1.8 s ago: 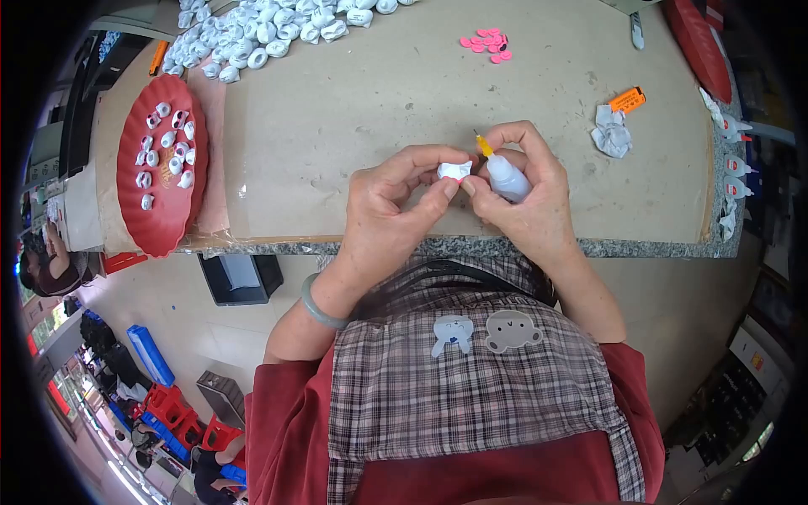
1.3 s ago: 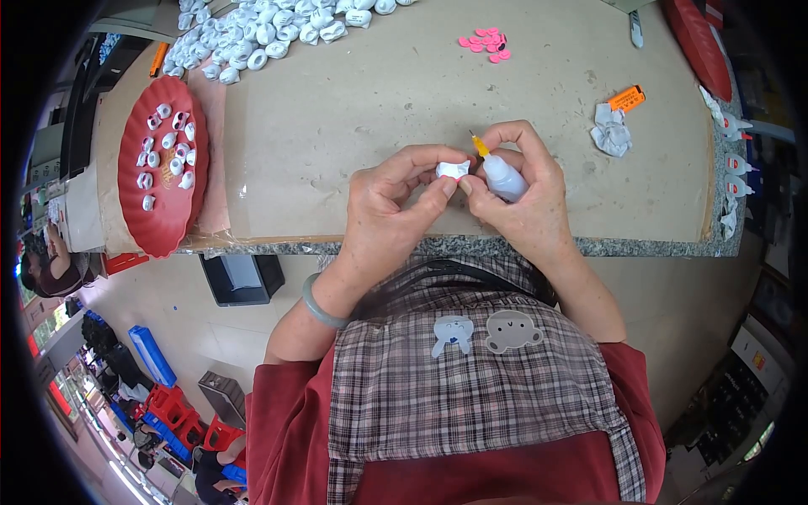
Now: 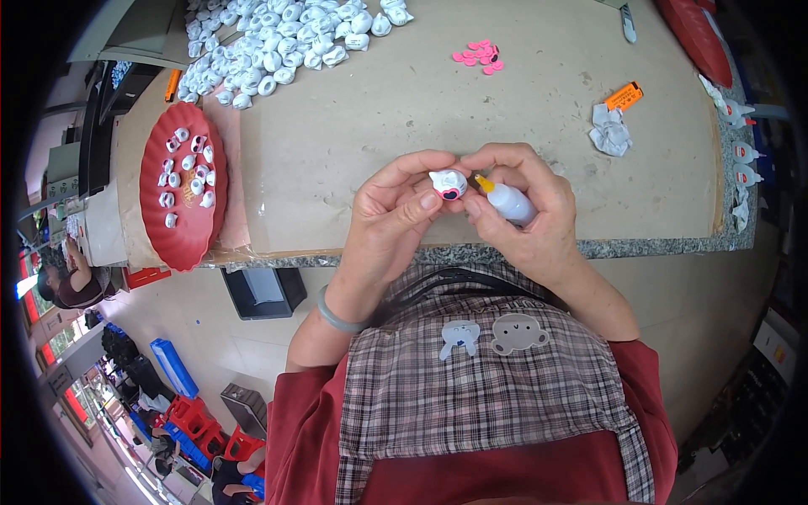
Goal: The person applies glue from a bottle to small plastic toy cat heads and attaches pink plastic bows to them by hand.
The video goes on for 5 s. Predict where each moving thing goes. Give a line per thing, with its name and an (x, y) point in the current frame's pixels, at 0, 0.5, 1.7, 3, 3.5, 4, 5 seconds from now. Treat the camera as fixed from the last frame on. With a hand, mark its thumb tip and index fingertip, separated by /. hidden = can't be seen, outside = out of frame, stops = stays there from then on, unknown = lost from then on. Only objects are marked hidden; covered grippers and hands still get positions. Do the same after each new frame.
glue bottle with yellow nozzle: (509, 202) (505, 197) hidden (499, 189) (497, 190) (502, 183) (513, 171)
white toy cat head with pink glasses: (448, 183) (448, 187) hidden (443, 185) (444, 185) (445, 184) (421, 171)

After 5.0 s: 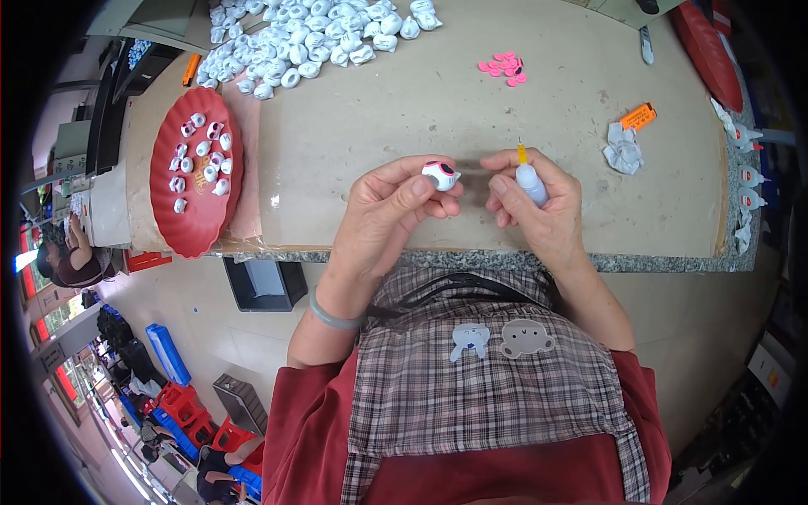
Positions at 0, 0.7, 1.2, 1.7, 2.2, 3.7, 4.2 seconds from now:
glue bottle with yellow nozzle: (530, 182) (523, 189) (522, 191) (530, 181) (548, 169) (580, 164) (575, 185)
white toy cat head with pink glasses: (441, 175) (281, 139) (198, 131) stops
white toy cat head: hidden hidden hidden (428, 145) (455, 171) (469, 182) (474, 181)
left hand: (428, 180)/(447, 164) (256, 117)/(243, 89) (358, 43)/(340, 29) (404, 136)/(431, 118) (433, 165)/(454, 143) (449, 172)/(470, 155) (458, 185)/(476, 158)
right hand: (493, 182)/(489, 166) (491, 189)/(485, 177) (489, 191)/(483, 179) (504, 181)/(502, 155) (539, 171)/(540, 146) (586, 162)/(576, 126) (587, 188)/(590, 133)

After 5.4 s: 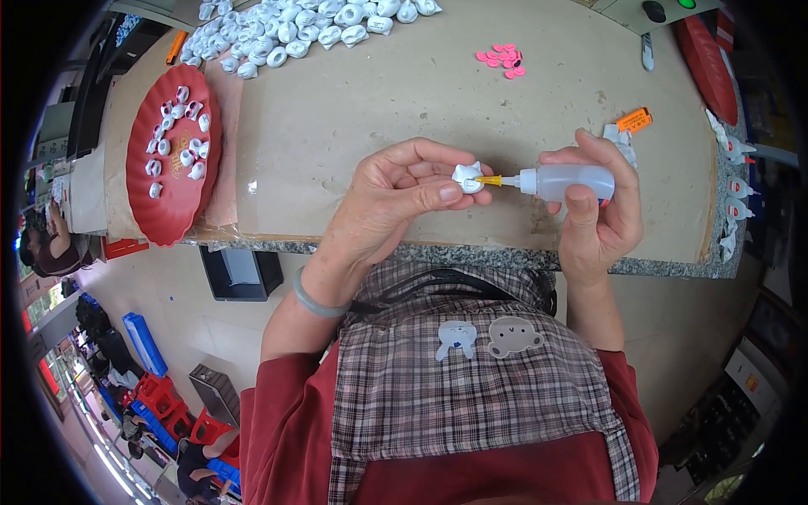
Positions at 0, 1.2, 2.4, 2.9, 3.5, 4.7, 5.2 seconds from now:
glue bottle with yellow nozzle: (566, 183) (572, 183) (582, 183) (570, 179) (569, 178) (581, 151) (540, 80)
white toy cat head: (468, 177) (465, 172) (459, 165) (463, 169) (457, 166) (496, 241) (463, 212)
left hand: (457, 182)/(470, 158) (451, 178)/(469, 149) (443, 170)/(463, 144) (447, 174)/(464, 150) (441, 171)/(461, 146) (474, 251)/(505, 227) (445, 219)/(467, 193)
right hand: (571, 186)/(581, 135) (582, 185)/(588, 134) (591, 183)/(597, 135) (580, 181)/(588, 130) (575, 179)/(584, 132) (528, 134)/(538, 126) (521, 80)/(533, 69)

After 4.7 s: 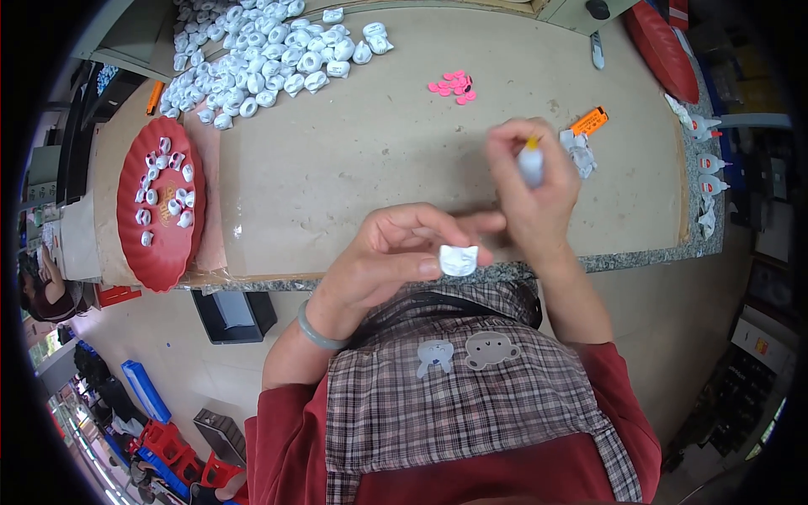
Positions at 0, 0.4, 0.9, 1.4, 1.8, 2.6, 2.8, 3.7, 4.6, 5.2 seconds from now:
glue bottle with yellow nozzle: (532, 164) (491, 101) (484, 95) (519, 91) (502, 182) (491, 201) (486, 210) (476, 211) (480, 207) (502, 195)
white toy cat head: (458, 260) (428, 238) (411, 221) (412, 209) (426, 191) (431, 191) (428, 192) (426, 198) (423, 199) (413, 193)
pink plastic toy glasses: hidden hidden hidden (480, 102) (449, 200) (439, 200) (435, 201) (429, 207) (429, 206) (412, 193)
left hand: (438, 271)/(466, 246) (409, 246)/(428, 220) (388, 230)/(410, 185) (391, 218)/(409, 180) (419, 205)/(424, 174) (430, 209)/(430, 177) (431, 209)/(428, 179) (425, 212)/(426, 184) (424, 212)/(426, 185) (391, 196)/(412, 178)
right hand: (480, 156)/(488, 147) (473, 103)/(483, 91) (477, 104)/(482, 90) (494, 99)/(497, 95) (466, 187)/(462, 190) (451, 192)/(461, 195) (450, 196)/(460, 196) (439, 204)/(457, 187) (445, 200)/(458, 184) (461, 190)/(471, 170)

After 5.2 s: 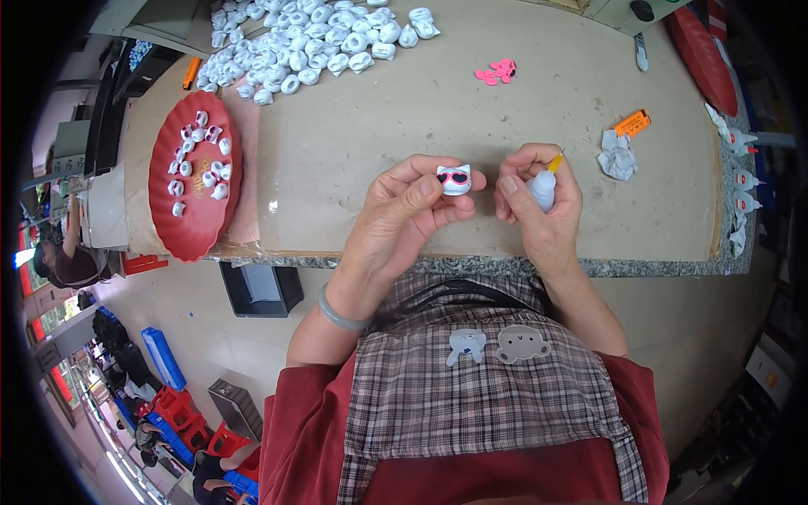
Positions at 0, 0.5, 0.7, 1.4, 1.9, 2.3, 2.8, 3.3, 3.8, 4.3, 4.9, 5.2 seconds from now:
glue bottle with yellow nozzle: (543, 188) (536, 195) (528, 198) (600, 199) (632, 199) (547, 225) (634, 183) (705, 183) (636, 190) (579, 174) (553, 185) (570, 172)
white toy cat head: (454, 179) (344, 157) (265, 153) (391, 173) (483, 196) (486, 216) (452, 204) (314, 165) (213, 145) stops
pink plastic toy glasses: (453, 178) (340, 164) (263, 158) (389, 175) (482, 198) (470, 203) (456, 209) hidden hidden hidden hidden hidden
crumpled white tissue: (616, 155) (616, 155) (616, 155) (616, 155) (593, 171) (498, 203) (583, 158) (665, 159) stops
white toy cat head: hidden hidden hidden hidden hidden hidden hidden hidden hidden (457, 122) (463, 174) (464, 181)
left hand: (432, 180)/(455, 164) (316, 168)/(335, 139) (245, 163)/(253, 132) (384, 178)/(400, 144) (472, 197)/(485, 172) (482, 212)/(497, 192) (443, 213)/(451, 181) (204, 150)/(188, 131) (426, 39)/(426, 22) (465, 138)/(469, 99) (445, 176)/(461, 149) (451, 185)/(464, 159)
right hand: (502, 180)/(513, 161) (498, 186)/(503, 178) (492, 189)/(497, 181) (577, 176)/(583, 167) (600, 181)/(608, 171) (506, 210)/(514, 198) (603, 160)/(615, 159) (689, 159)/(699, 154) (615, 161)/(622, 149) (561, 182)/(567, 141) (539, 197)/(540, 156) (561, 182)/(575, 131)

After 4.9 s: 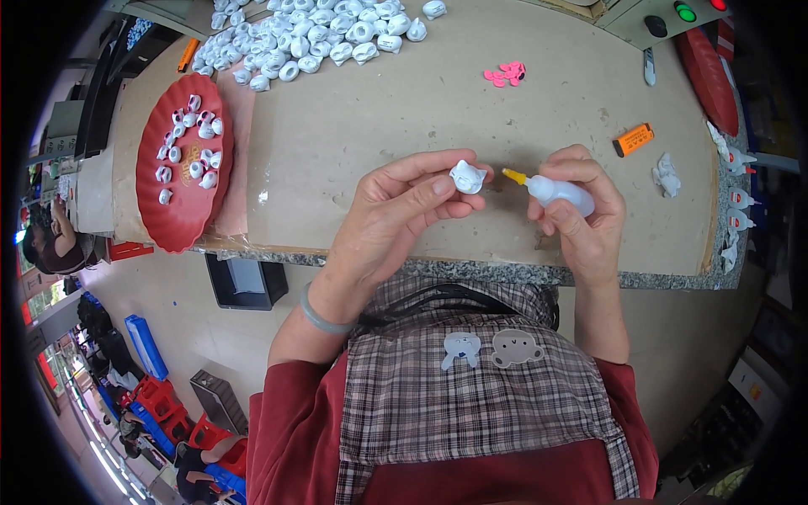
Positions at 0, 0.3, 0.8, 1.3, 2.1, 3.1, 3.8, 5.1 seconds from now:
glue bottle with yellow nozzle: (559, 194) (578, 183) (569, 206) (566, 205) (569, 203) (574, 202) (575, 203) (595, 127)
left hand: (449, 178)/(466, 150) (455, 188)/(469, 161) (464, 201)/(471, 168) (467, 197)/(474, 170) (463, 194)/(468, 167) (461, 191)/(476, 168) (453, 185)/(472, 163) unknown
right hand: (544, 206)/(548, 163) (570, 193)/(586, 142) (572, 217)/(589, 156) (566, 214)/(586, 153) (570, 214)/(590, 155) (572, 214)/(592, 160) (573, 214)/(594, 161) (568, 126)/(576, 103)

